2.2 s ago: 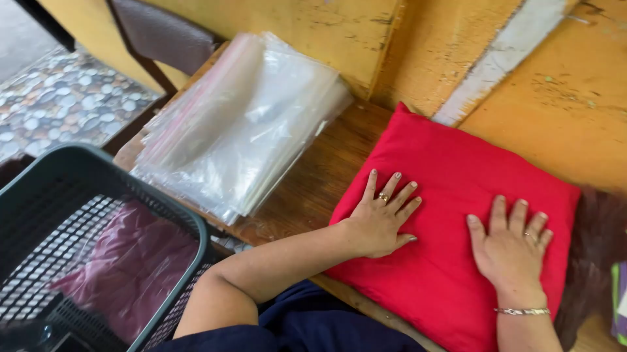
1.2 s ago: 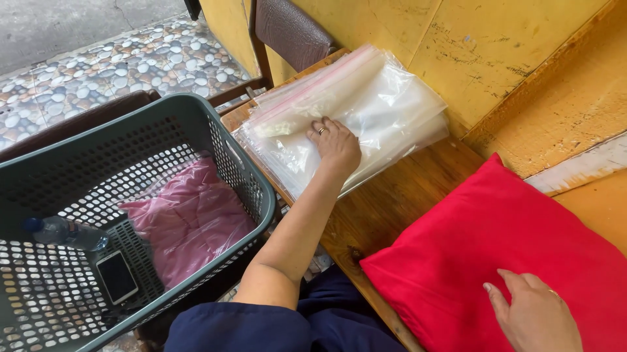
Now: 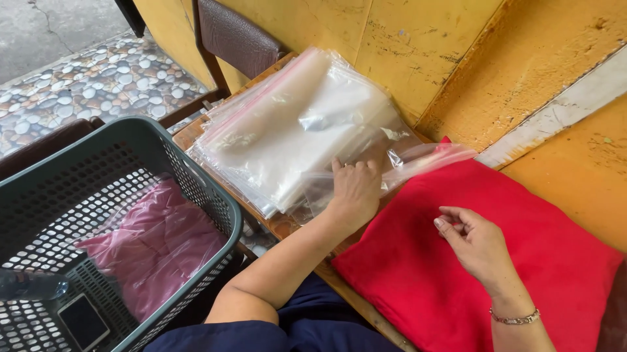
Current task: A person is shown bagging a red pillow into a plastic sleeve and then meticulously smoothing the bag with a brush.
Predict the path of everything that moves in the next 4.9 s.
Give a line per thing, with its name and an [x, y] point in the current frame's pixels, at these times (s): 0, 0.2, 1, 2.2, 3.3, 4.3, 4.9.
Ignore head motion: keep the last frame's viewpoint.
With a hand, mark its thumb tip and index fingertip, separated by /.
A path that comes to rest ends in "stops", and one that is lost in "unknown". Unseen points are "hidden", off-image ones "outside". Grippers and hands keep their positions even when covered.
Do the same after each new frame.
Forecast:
red pillow: [478, 256] [478, 256] [478, 256] [478, 256] [478, 256] [489, 258] [491, 263]
clear plastic zip bag: [377, 161] [394, 175] [427, 203] [475, 198] [404, 202] [405, 192] [392, 178]
left hand: [364, 193]/[370, 178] [399, 222]/[402, 213] [375, 165]/[355, 156] [469, 168]/[465, 166] [474, 230]/[460, 215] [440, 250]/[425, 209] [431, 221]/[416, 194]
right hand: [440, 223]/[439, 210] [448, 198]/[430, 208] [472, 226]/[471, 242] [585, 242]/[586, 245] [449, 232]/[461, 233] [498, 223]/[521, 211] [433, 310]/[472, 277]

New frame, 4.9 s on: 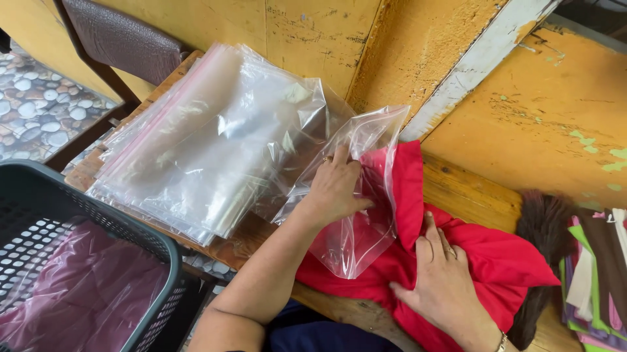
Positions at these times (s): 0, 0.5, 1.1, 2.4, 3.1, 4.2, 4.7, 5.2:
red pillow: [426, 249] [528, 201] [476, 255] [467, 224] [463, 217] [433, 253] [437, 240] [427, 226]
clear plastic zip bag: [328, 171] [334, 169] [332, 175] [333, 168] [339, 167] [333, 190] [333, 194] [341, 194]
left hand: [373, 206]/[353, 183] [347, 187]/[377, 158] [388, 208]/[404, 162] [402, 231]/[418, 180] [404, 239]/[419, 201] [417, 182]/[394, 129] [434, 213]/[427, 173] [443, 215]/[437, 173]
right hand: [392, 288]/[419, 249] [571, 235]/[595, 191] [493, 258]/[448, 234] [446, 221]/[461, 193] [422, 212]/[441, 183] [411, 243]/[395, 227] [402, 245]/[436, 185] [441, 237]/[438, 213]

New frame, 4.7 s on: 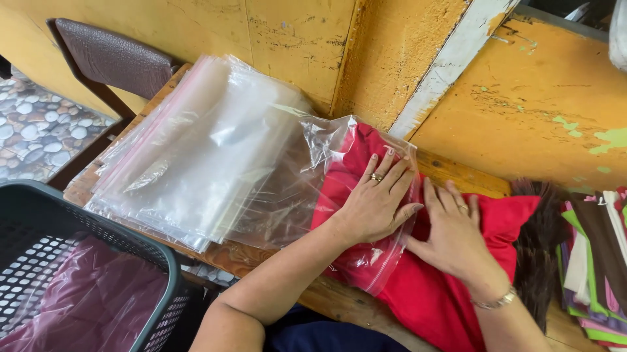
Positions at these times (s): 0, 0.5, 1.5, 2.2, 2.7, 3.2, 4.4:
red pillow: [421, 235] [410, 220] [415, 230] [387, 202] [389, 218] [361, 196] [351, 175]
clear plastic zip bag: [323, 196] [331, 195] [320, 163] [325, 168] [304, 168] [304, 163] [342, 166]
left hand: [422, 208]/[414, 170] [430, 211]/[424, 170] [424, 202]/[423, 157] [449, 235]/[448, 185] [426, 201]/[423, 156] [448, 218]/[438, 178] [434, 225]/[430, 183]
right hand: [395, 243]/[425, 182] [432, 233]/[428, 209] [418, 278]/[443, 211] [444, 217]/[470, 176] [421, 305]/[446, 209] [430, 244]/[441, 220] [410, 241]/[415, 214]

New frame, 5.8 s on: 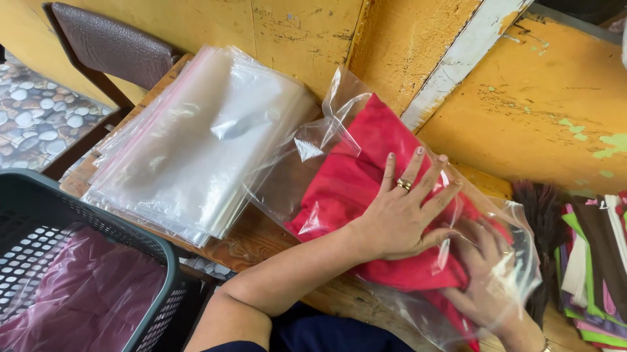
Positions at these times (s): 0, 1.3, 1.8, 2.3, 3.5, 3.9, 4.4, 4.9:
red pillow: [392, 200] [345, 172] [344, 167] [378, 208] [369, 199] [372, 194] [365, 192] [381, 190]
clear plastic zip bag: [392, 210] [377, 195] [376, 194] [392, 216] [393, 212] [397, 212] [391, 213] [403, 210]
left hand: [456, 236]/[459, 181] [438, 227]/[431, 179] [466, 270]/[472, 220] [424, 200]/[416, 160] [422, 212]/[413, 173] [436, 240]/[428, 196] [447, 242]/[442, 201] [418, 205]/[401, 174]
right hand: [435, 285]/[447, 233] [374, 261]/[374, 236] [376, 322]/[375, 303] [398, 332]/[396, 306] [372, 294]/[376, 236] [351, 278]/[364, 247] [362, 245]/[370, 236] [377, 223]/[378, 217]

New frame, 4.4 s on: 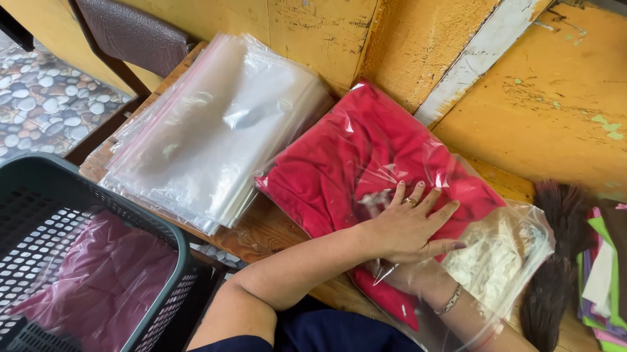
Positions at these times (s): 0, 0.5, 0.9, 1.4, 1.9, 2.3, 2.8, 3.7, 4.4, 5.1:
red pillow: [377, 191] [394, 188] [395, 186] [391, 187] [385, 195] [399, 201] [385, 212] [381, 206] [376, 209] [376, 209]
clear plastic zip bag: [404, 213] [416, 210] [412, 205] [412, 206] [405, 210] [408, 212] [394, 218] [390, 211] [388, 216] [385, 217]
left hand: [461, 247]/[458, 203] [432, 207]/[416, 173] [437, 218]/[428, 178] [448, 219]/[439, 179] [414, 183]/[407, 149] [423, 198]/[410, 161] [411, 214]/[405, 171] [428, 190]/[429, 155] [425, 192]/[422, 156] [427, 191]/[423, 152]
right hand: [372, 244]/[380, 236] [388, 222]/[390, 216] [359, 229]/[358, 220] [335, 238]/[333, 232] [364, 256]/[369, 209] [453, 224]/[467, 198] [430, 224]/[453, 184] [453, 186]/[468, 167] [459, 276]/[461, 255] [555, 264]/[509, 263]

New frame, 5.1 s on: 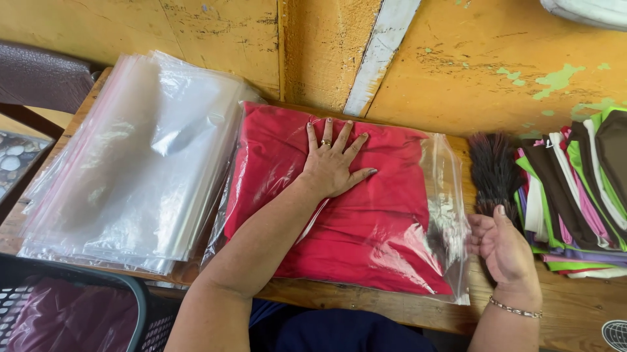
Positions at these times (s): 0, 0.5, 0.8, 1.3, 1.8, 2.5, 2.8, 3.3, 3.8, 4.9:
red pillow: [335, 200] [372, 200] [373, 200] [382, 201] stops
clear plastic zip bag: [345, 203] [389, 202] [387, 203] [392, 204] stops
left hand: [376, 170]/[366, 133] [419, 154]/[405, 127] [412, 156]/[403, 132] [373, 179]/[359, 144] [373, 183]/[361, 149] [353, 148]/[341, 122] [359, 151]/[353, 125] [359, 160]/[355, 133] [359, 160]/[355, 132] [373, 192]/[365, 164]
right hand: [501, 207]/[465, 216] [522, 210]/[528, 215] [421, 186]/[442, 154] [383, 187]/[407, 161] [383, 191]/[407, 164] [396, 165]/[417, 141] [364, 162]/[374, 136] [360, 174]/[371, 146] [362, 175]/[373, 145] [367, 207]/[380, 173]

